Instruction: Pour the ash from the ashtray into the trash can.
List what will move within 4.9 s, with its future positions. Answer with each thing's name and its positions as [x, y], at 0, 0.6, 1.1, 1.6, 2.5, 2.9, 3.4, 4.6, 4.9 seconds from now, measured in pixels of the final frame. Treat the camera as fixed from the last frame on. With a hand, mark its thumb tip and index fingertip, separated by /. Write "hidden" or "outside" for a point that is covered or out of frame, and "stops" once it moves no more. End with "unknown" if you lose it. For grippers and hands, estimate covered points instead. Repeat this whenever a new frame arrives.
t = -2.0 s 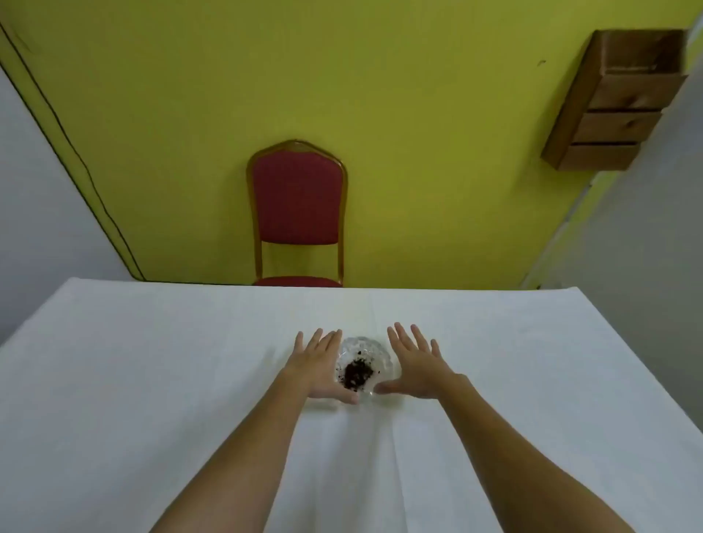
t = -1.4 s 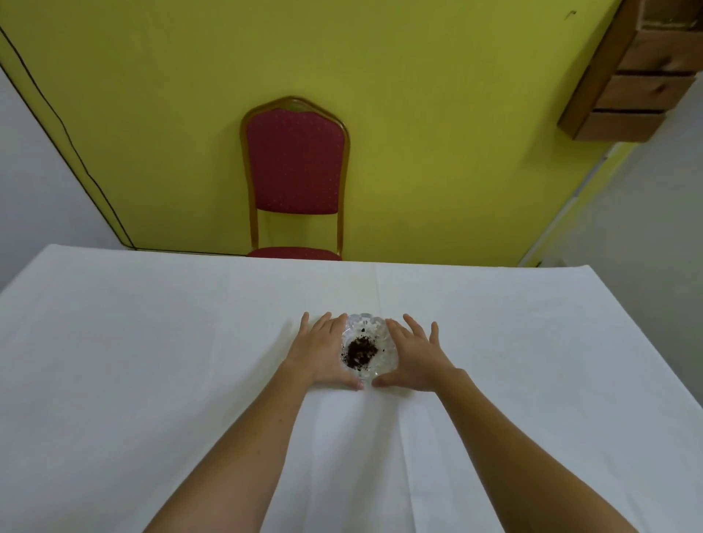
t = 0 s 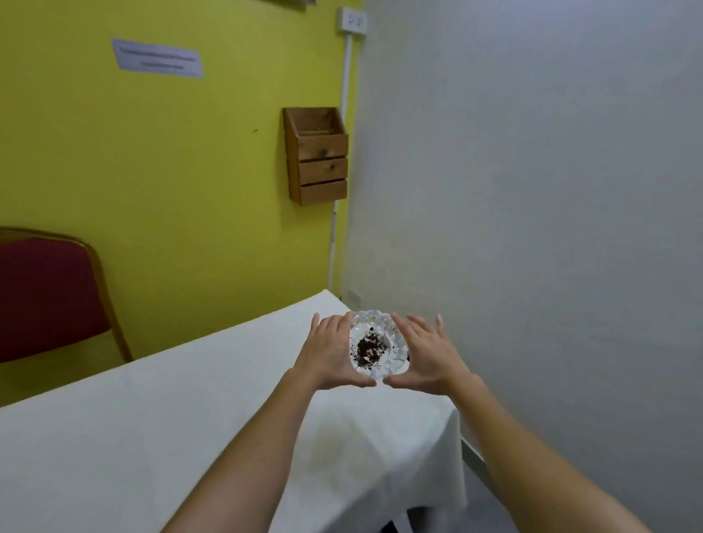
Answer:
clear glass ashtray: [377, 344] [507, 352] [488, 321] [471, 336] [414, 370] [412, 371] [408, 377] [414, 377] [415, 379]
left hand: [378, 380]/[352, 309] [510, 383]/[481, 319] [494, 343]/[466, 302] [482, 351]/[447, 321] [423, 386]/[394, 368] [410, 399]/[379, 387] [409, 399]/[377, 388] stops
right hand: [383, 376]/[393, 308] [513, 381]/[522, 324] [495, 342]/[495, 302] [487, 354]/[469, 323] [419, 365]/[415, 364] [417, 370]/[413, 366] [415, 377]/[408, 373] [418, 375]/[415, 375] [419, 375]/[416, 376]

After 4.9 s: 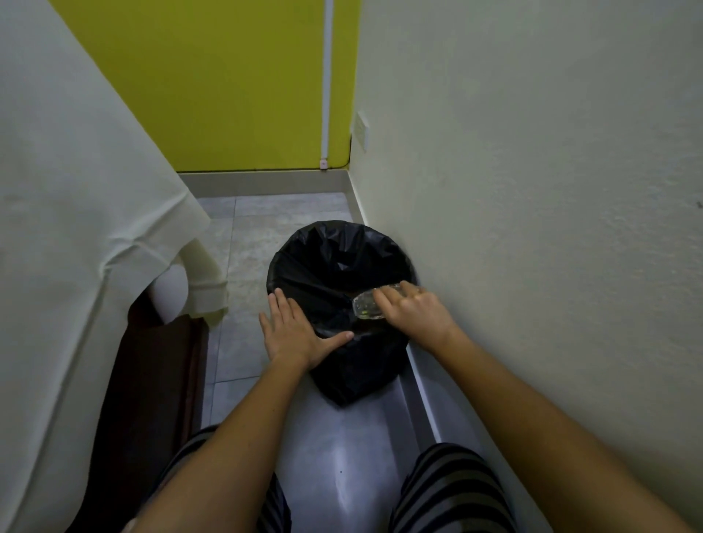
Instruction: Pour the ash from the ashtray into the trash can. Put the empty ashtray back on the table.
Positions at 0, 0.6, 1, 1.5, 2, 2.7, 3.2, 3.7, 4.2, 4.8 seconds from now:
clear glass ashtray: [377, 303] [375, 301] [377, 315] [378, 272] [382, 242] hidden hidden hidden hidden hidden
left hand: [351, 333]/[284, 294] [353, 330]/[286, 292] [356, 329]/[289, 291] [370, 325]/[328, 254] [394, 284]/[354, 231] unknown
right hand: [394, 299]/[386, 299] [390, 300]/[384, 296] [392, 307]/[388, 309] [386, 272]/[390, 270] [393, 282]/[393, 210] unknown

